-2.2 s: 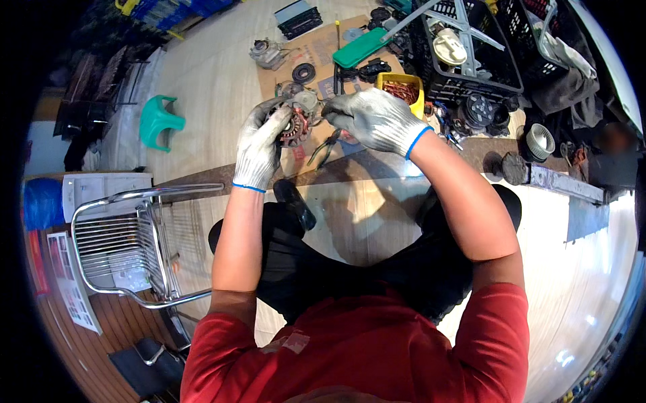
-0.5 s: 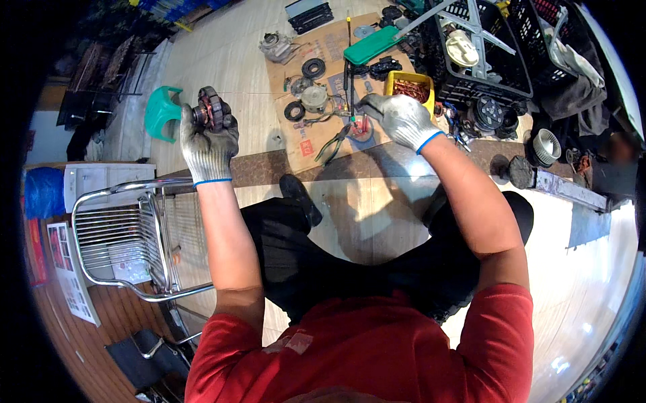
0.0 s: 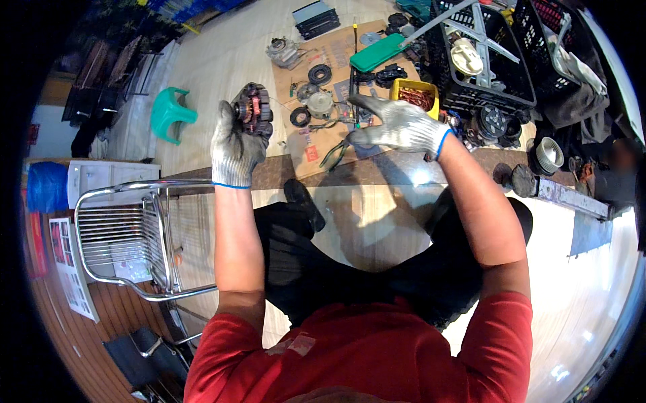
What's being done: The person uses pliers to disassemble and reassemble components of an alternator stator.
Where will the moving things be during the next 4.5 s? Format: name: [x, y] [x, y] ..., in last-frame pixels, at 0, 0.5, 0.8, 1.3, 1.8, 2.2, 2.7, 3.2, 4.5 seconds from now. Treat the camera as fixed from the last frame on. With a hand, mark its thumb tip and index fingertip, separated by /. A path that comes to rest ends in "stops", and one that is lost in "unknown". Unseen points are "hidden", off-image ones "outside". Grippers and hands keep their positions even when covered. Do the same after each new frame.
round copper-wound motor core: [252, 111] [310, 127] [308, 127] [267, 110] [295, 113] [296, 112] [224, 109] [199, 120] [238, 111]
left hand: [222, 104]/[250, 89] [306, 116]/[311, 95] [310, 116]/[305, 97] [254, 102]/[255, 93] [283, 106]/[282, 90] [283, 105]/[285, 90] [203, 106]/[210, 94] [177, 117]/[184, 104] [217, 111]/[224, 95]
right hand: [359, 140]/[356, 102] [335, 130]/[334, 122] [349, 121]/[345, 111] [346, 154]/[347, 146] [325, 148]/[323, 130] [332, 141]/[320, 130] [353, 132]/[349, 125] [381, 140]/[379, 137] [410, 112]/[415, 85]

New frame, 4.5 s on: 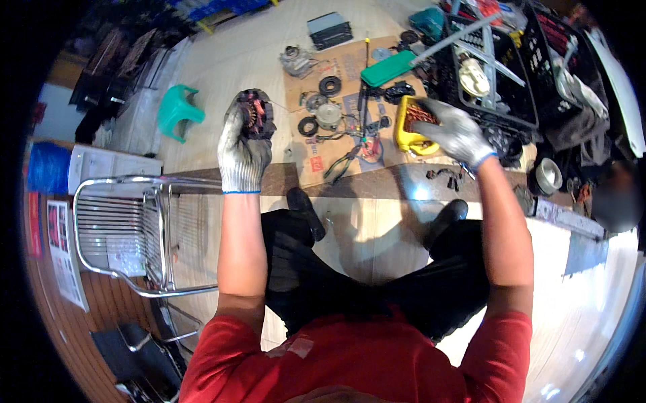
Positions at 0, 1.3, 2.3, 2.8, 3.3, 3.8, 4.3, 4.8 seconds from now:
round copper-wound motor core: [254, 114] [284, 112] [286, 111] [250, 105] [287, 101] [283, 111] [337, 125] [347, 152]
thin copper wire strand: hidden hidden hidden [351, 97] [479, 206] hidden hidden hidden
left hand: [234, 111]/[243, 97] [265, 104]/[276, 94] [262, 104]/[276, 92] [226, 101]/[239, 87] [268, 95]/[275, 88] [269, 101]/[283, 90] [316, 113]/[332, 99] [338, 144]/[355, 123]
right hand: [420, 130]/[426, 104] [363, 153]/[363, 126] [353, 136]/[342, 125] [453, 114]/[450, 101] [534, 284]/[536, 277] [512, 329]/[514, 323] [530, 187]/[533, 160] [379, 162]/[376, 164]

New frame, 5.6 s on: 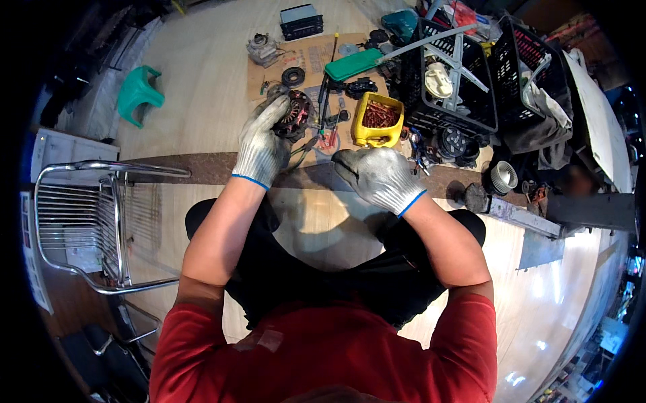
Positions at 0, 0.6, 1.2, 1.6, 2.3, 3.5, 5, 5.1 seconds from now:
round copper-wound motor core: [292, 115] [301, 121] [287, 112] [308, 128] [293, 122] [299, 126] [308, 134] [313, 131]
left hand: [282, 102]/[284, 93] [310, 114]/[292, 94] [268, 99]/[283, 92] [291, 115]/[308, 102] [273, 104]/[291, 99] [296, 109]/[296, 102] [306, 119]/[314, 112] [307, 116]/[317, 109]
right hand: [341, 173]/[345, 161] [329, 154]/[321, 153] [338, 156]/[335, 146] [330, 150]/[322, 144] [335, 158]/[333, 158] [333, 169]/[335, 165] [334, 162]/[326, 156] [343, 160]/[336, 150]

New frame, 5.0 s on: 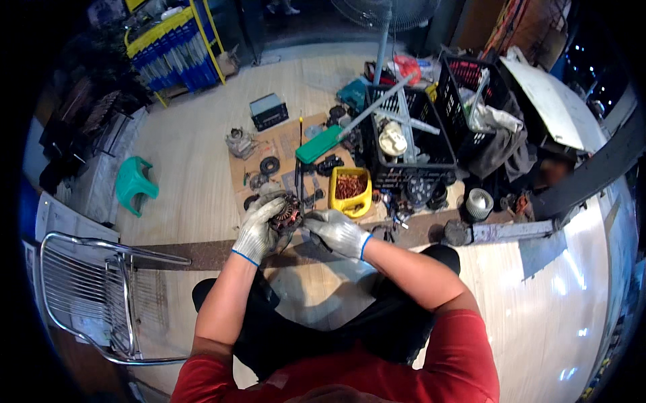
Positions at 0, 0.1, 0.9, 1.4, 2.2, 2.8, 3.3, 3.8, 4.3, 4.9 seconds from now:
round copper-wound motor core: [286, 213] [289, 210] [301, 214] [282, 210] [265, 207] [266, 220] [304, 221] [307, 231] [311, 231] [308, 216]
thin copper wire strand: hidden hidden hidden [427, 297] [413, 302] [416, 307] [416, 307] hidden hidden hidden
left hand: [281, 201]/[287, 194] [282, 198]/[289, 191] [288, 196]/[298, 193] [271, 193]/[287, 192] [263, 185]/[273, 187] [263, 198]/[276, 198] [296, 206]/[307, 202] [306, 222]/[318, 208] [313, 221]/[320, 206] [302, 199]/[308, 195]
right hand: [311, 231]/[304, 229] [317, 229]/[311, 222] [476, 312]/[477, 311] [502, 343]/[503, 345] [504, 360]/[502, 368] [494, 372]/[503, 370] [524, 259]/[523, 245] [329, 246]/[328, 253] [339, 244]/[336, 241] [355, 273]/[356, 261]

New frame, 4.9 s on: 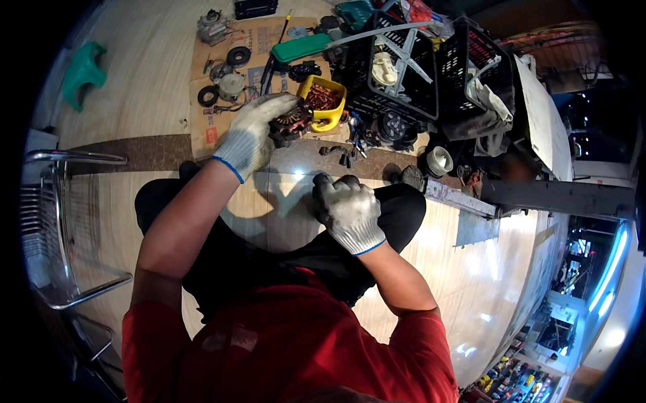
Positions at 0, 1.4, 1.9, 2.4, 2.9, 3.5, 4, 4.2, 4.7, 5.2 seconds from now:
round copper-wound motor core: [290, 121] [285, 125] [305, 147] [315, 157] [309, 157] [295, 127] [296, 134] [302, 142] [288, 129] [304, 148]
thin copper wire strand: hidden [380, 210] [369, 263] hidden hidden hidden hidden [335, 164] [372, 198] hidden
left hand: [289, 99]/[294, 96] [280, 102]/[290, 100] [303, 126]/[313, 119] [318, 143]/[328, 132] [323, 148]/[320, 132] [289, 106]/[302, 104] [295, 115]/[297, 107] [299, 122]/[307, 116] [282, 107]/[293, 102] [301, 128]/[308, 119]
right hand: [325, 198]/[328, 185] [409, 245]/[412, 237] [419, 301]/[419, 294] [324, 189]/[319, 177] [340, 186]/[343, 178] [333, 217]/[345, 183] [311, 158]/[303, 161] [336, 182]/[328, 174] [440, 255]/[441, 250] [409, 316]/[416, 306]

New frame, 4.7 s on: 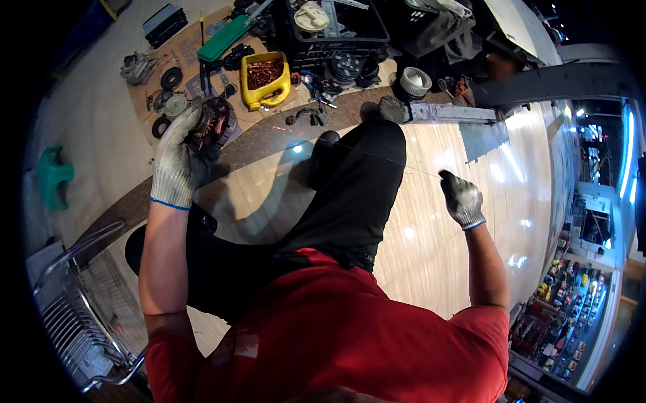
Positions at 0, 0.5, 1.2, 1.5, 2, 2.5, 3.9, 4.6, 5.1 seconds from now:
round copper-wound motor core: [212, 126] [234, 135] [239, 149] [236, 136] [206, 120] [218, 128] [227, 138] [240, 148] [212, 127]
left hand: [194, 110]/[205, 99] [218, 119]/[228, 105] [234, 136]/[246, 117] [235, 120]/[233, 109] [186, 105]/[201, 95] [208, 128]/[211, 107] [209, 122]/[225, 111] [228, 135]/[239, 118] [193, 114]/[201, 103]
right hand: [445, 181]/[443, 175] [440, 253]/[445, 239] [275, 160]/[273, 155] [278, 177]/[284, 163] [286, 189]/[284, 139] [234, 149]/[230, 151] [457, 170]/[467, 150] [278, 153]/[280, 139] [300, 173]/[300, 160]

